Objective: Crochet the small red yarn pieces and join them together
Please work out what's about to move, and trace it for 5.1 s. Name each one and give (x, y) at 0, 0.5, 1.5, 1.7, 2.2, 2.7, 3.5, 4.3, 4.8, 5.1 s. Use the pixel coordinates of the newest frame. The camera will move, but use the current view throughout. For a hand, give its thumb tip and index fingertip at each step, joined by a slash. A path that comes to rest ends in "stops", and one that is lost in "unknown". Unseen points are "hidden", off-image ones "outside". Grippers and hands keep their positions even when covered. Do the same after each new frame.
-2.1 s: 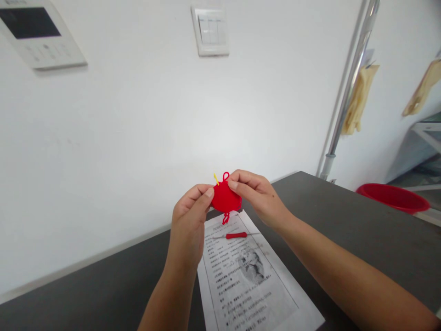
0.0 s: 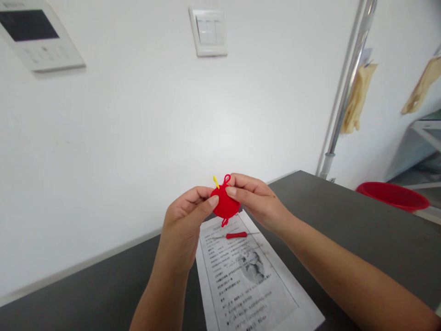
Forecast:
right hand: (225, 188)/(229, 198) (223, 191)/(228, 201) (223, 192)/(228, 203) (222, 193)/(227, 204) (221, 193)/(230, 204) (222, 193)/(228, 205) (221, 192)/(224, 204) (221, 193)/(225, 205) stops

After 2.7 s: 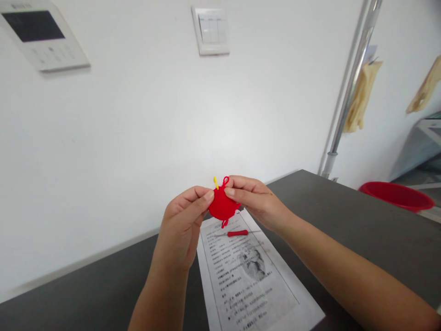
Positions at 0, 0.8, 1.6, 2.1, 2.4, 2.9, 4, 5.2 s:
left hand: (217, 190)/(219, 198) (216, 194)/(217, 195) (219, 197)/(220, 196) (219, 195)/(220, 197) (219, 194)/(220, 196) (219, 199)/(216, 195) (214, 198)/(208, 191) (214, 197)/(207, 189)

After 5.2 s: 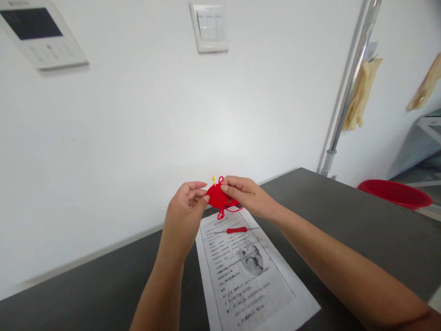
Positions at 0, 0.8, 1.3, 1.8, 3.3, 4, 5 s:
small red crocheted piece with yellow stitch marker: (218, 196) (219, 194) (219, 197) (222, 201) (223, 207) stops
left hand: (213, 194)/(206, 187) (213, 191)/(208, 187) (217, 192)/(214, 197) (219, 195)/(219, 200) (218, 197)/(218, 201) (220, 199)/(218, 203) (219, 197)/(216, 206)
right hand: (218, 187)/(226, 197) (219, 185)/(227, 196) (220, 186)/(226, 198) (221, 190)/(230, 203) (221, 194)/(231, 207) (220, 194)/(232, 209) (221, 204)/(227, 209)

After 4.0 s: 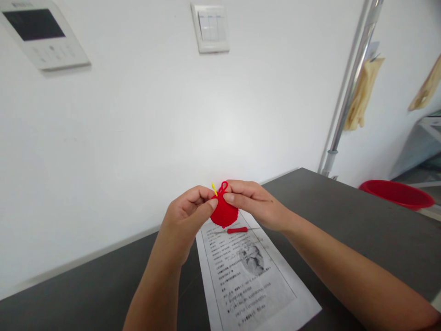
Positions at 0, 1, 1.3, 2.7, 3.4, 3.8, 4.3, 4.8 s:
left hand: (221, 200)/(219, 203) (220, 198)/(217, 206) (219, 197)/(219, 205) (221, 201)/(222, 210) (222, 204)/(223, 213) stops
right hand: (221, 195)/(232, 210) (221, 205)/(228, 210) (221, 208)/(227, 208) (225, 206)/(230, 209) (225, 202)/(231, 211) (228, 203)/(233, 209) (226, 207)/(231, 211) (226, 206)/(231, 211)

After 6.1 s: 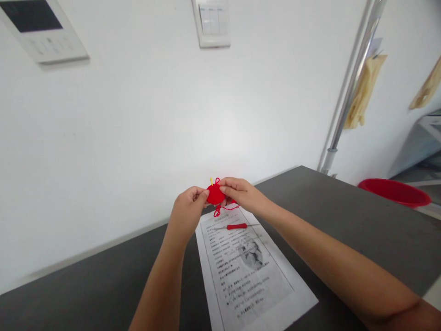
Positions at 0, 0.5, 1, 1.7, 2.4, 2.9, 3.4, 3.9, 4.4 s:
small red crocheted piece with yellow stitch marker: (215, 194) (215, 194) (215, 192) (210, 187) (214, 194) (209, 178) (217, 187) (217, 196) (221, 197)
left hand: (211, 191)/(210, 199) (209, 190)/(210, 197) (209, 188)/(207, 190) (213, 185)/(216, 184) (211, 183)/(221, 192) (209, 185)/(214, 170) (214, 187)/(221, 177) (215, 188)/(207, 182) (218, 190)/(214, 190)
right hand: (217, 190)/(216, 194) (220, 188)/(216, 192) (215, 184)/(219, 194) (219, 178)/(223, 183) (221, 187)/(223, 191) (216, 181)/(220, 190) (219, 185)/(220, 192) (218, 185)/(222, 195) (220, 183)/(225, 190)

